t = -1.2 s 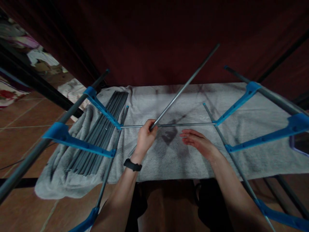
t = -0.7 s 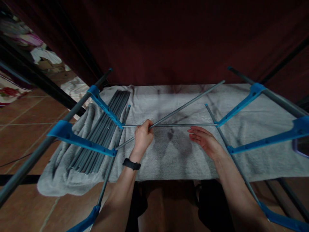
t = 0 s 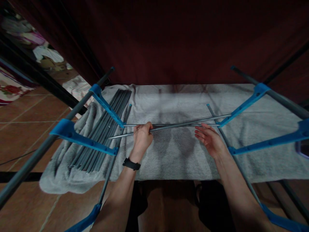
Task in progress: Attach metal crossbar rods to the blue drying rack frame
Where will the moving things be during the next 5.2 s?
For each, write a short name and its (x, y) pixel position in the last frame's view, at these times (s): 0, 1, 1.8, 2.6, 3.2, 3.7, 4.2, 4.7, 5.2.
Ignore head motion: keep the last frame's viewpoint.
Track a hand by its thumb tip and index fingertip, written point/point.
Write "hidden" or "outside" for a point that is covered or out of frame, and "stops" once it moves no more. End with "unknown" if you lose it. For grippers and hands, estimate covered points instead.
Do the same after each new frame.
gray metal rod: (169, 127) (183, 133) (186, 130) (186, 129) (183, 130) (187, 131) (184, 131) stops
left hand: (146, 134)/(154, 130) (147, 137)/(152, 135) (140, 126)/(135, 120) (139, 125)/(137, 122) (152, 127)/(152, 125) (156, 128)/(156, 127) (152, 127)/(153, 127) (152, 127)/(153, 127) (147, 126)/(149, 126)
right hand: (202, 130)/(203, 126) (216, 132)/(216, 129) (221, 133)/(223, 130) (220, 133)/(221, 131) (217, 133)/(217, 131) (220, 131)/(220, 132) (218, 133)/(219, 130) (219, 131)/(219, 130) (220, 130)/(221, 128)

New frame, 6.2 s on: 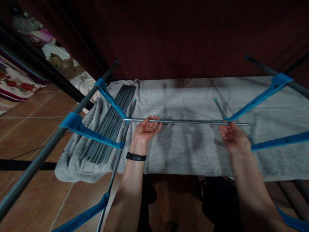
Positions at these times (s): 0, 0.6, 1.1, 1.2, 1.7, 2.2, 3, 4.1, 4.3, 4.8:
gray metal rod: (185, 122) (184, 121) (183, 120) (183, 120) (181, 124) (184, 124) (174, 125) (173, 125) (178, 125) (188, 126)
left hand: (151, 120)/(150, 117) (147, 117)/(147, 115) (145, 117)/(145, 115) (147, 118)/(147, 116) (146, 121)/(146, 118) (151, 122)/(150, 119) (124, 124)/(127, 119) (122, 123)/(128, 120) (125, 120)/(130, 120) (136, 121)/(140, 119)
right hand: (231, 123)/(230, 122) (230, 121)/(230, 122) (228, 121)/(229, 121) (228, 122)/(229, 123) (226, 126)/(228, 123) (230, 124)/(229, 123) (232, 129)/(233, 125) (231, 129)/(232, 125) (228, 127)/(229, 124) (222, 128)/(224, 124)

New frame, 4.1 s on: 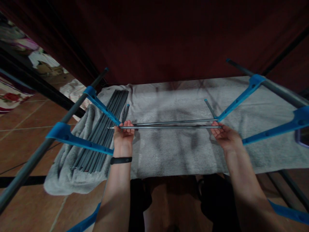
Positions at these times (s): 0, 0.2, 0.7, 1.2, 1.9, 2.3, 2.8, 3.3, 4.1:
gray metal rod: (166, 128) (171, 127) (180, 127) (181, 128) (173, 130) (177, 131) (175, 133) (169, 134) (176, 130)
left hand: (115, 129)/(121, 125) (118, 126)/(123, 126) (129, 126)/(133, 124) (151, 127)/(151, 125) (167, 132)/(166, 130) (172, 133)/(171, 130) (173, 133)/(171, 132) (175, 132)/(172, 132) (181, 137)/(178, 138)
right hand: (221, 128)/(221, 123) (218, 125)/(218, 123) (213, 127)/(214, 123) (207, 126)/(207, 124) (194, 129)/(196, 127) (185, 131)/(186, 130) (181, 131)/(182, 131) (180, 131)/(181, 131) (184, 129)/(186, 129)

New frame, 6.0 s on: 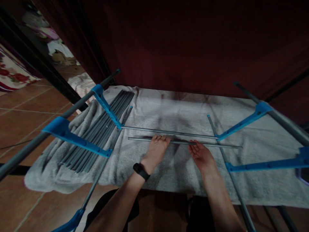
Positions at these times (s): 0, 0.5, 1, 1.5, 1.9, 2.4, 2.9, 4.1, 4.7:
gray metal rod: (183, 142) (191, 140) (191, 139) (185, 139) (176, 139) (161, 135) (163, 134) (163, 133) (129, 101)
left hand: (163, 143)/(169, 142) (143, 136)/(148, 134) (148, 132)/(147, 126) (145, 128)/(145, 128) (158, 134)/(158, 133) (140, 128)/(140, 127) (143, 129)/(142, 127) (174, 134)/(172, 134) (180, 133)/(178, 131)
right hand: (195, 143)/(197, 142) (205, 144)/(207, 141) (205, 142)/(206, 140) (196, 141)/(198, 140) (190, 142)/(191, 141) (211, 145)/(212, 142) (217, 145)/(219, 141) (219, 149)/(222, 146) (188, 143)/(186, 142)

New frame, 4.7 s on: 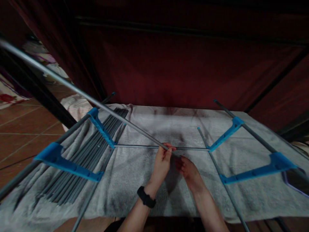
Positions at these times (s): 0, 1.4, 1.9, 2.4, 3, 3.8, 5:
gray metal rod: (123, 120) (151, 137) (149, 146) (155, 155) (167, 157) (176, 155) (173, 155)
left hand: (173, 148)/(170, 146) (133, 153)/(132, 156) (125, 157)/(131, 153) (120, 160)/(130, 156) (126, 161)/(131, 158) (126, 152)/(129, 146) (143, 150)/(143, 149)
right hand: (182, 157)/(181, 157) (167, 151)/(167, 151) (170, 152)/(172, 148) (181, 153)/(182, 151) (205, 156)/(205, 153) (216, 161)/(217, 157) (209, 159)/(209, 156)

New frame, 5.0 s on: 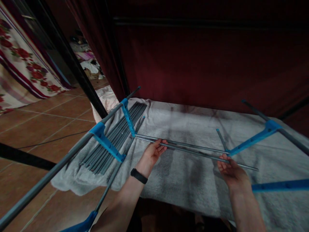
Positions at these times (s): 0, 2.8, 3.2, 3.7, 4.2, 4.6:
gray metal rod: (189, 151) (176, 144) (176, 144) (178, 146) (177, 147) (182, 149)
left hand: (161, 142)/(161, 141) (157, 140)/(157, 138) (156, 139)/(155, 138) (159, 141)/(158, 139) (155, 140)/(155, 139) (137, 137)/(138, 135)

